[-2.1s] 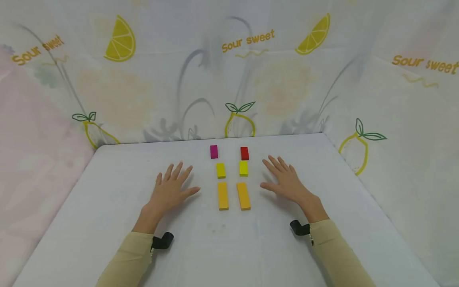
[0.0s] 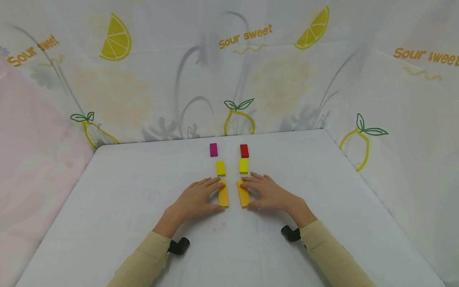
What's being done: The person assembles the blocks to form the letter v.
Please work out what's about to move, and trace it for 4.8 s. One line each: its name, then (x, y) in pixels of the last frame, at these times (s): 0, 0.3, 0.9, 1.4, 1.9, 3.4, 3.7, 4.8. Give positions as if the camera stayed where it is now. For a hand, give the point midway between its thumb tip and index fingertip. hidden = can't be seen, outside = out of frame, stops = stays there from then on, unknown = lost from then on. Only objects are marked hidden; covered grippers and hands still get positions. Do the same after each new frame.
long orange block: (224, 194) (224, 194) (224, 194) (224, 195) (226, 208) (227, 220) stops
left hand: (221, 198) (221, 199) (220, 200) (220, 203) (223, 216) (225, 225) stops

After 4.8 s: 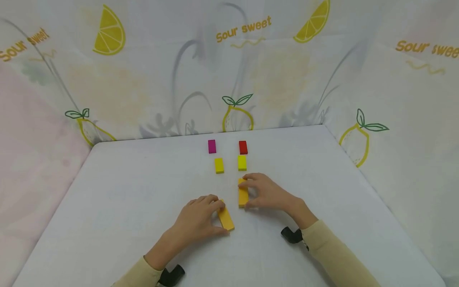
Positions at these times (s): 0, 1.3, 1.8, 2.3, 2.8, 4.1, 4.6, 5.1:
long orange block: (243, 193) (243, 209) stops
left hand: (222, 222) (222, 222) (222, 222) (222, 222) (223, 222) (225, 224) (234, 232) (234, 238)
right hand: (237, 198) (238, 215) (237, 219) (236, 219) (237, 218) (241, 208) (247, 200) (249, 194)

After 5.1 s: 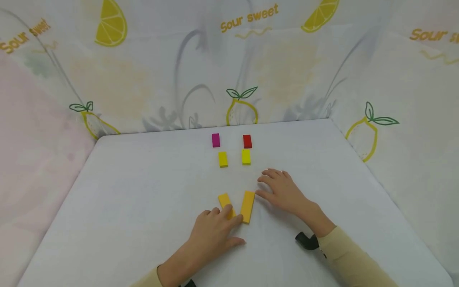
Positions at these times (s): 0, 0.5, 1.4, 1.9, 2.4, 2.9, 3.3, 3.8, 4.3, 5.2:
short yellow block: (246, 157) (246, 157) (246, 157) (245, 157) (245, 157) (247, 157) (251, 156) (249, 160) (251, 165) (251, 177)
right hand: (254, 189) (251, 167) (241, 157) (243, 158) (243, 159) (244, 159) (248, 157) (247, 163) (249, 169) (249, 180)

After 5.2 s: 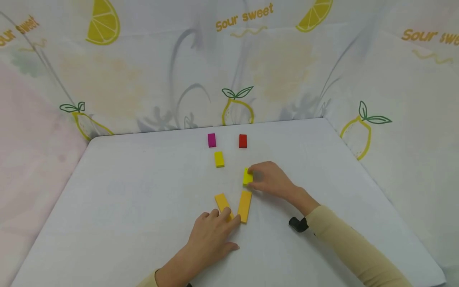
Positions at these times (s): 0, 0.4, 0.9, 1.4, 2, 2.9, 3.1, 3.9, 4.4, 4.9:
right hand: (245, 180) (245, 184) (245, 185) (245, 186) (245, 186) (244, 186) (244, 183) (242, 165) (246, 156) (245, 148)

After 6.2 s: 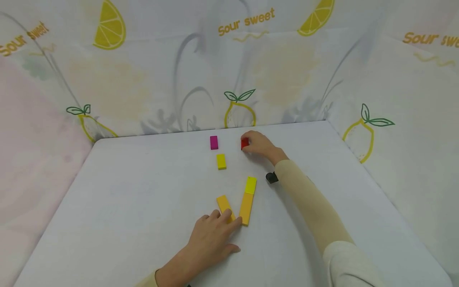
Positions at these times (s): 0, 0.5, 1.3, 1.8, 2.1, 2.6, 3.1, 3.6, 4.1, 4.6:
short red block: (245, 143) (246, 143) (248, 147) (249, 152) (252, 156) (252, 163) (255, 166) stops
right hand: (239, 144) (240, 144) (242, 149) (244, 154) (246, 157) (247, 165) (248, 168) stops

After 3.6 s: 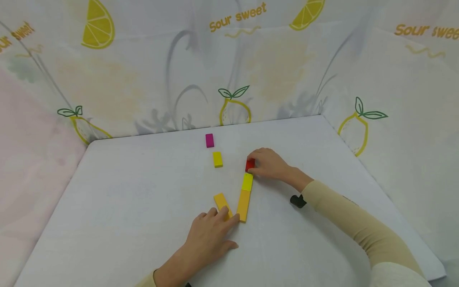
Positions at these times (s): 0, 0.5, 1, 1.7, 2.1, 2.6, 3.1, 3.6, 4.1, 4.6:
left hand: (234, 236) (234, 236) (234, 236) (234, 236) (234, 235) (234, 235) (234, 235) (233, 235) (233, 227) (226, 199)

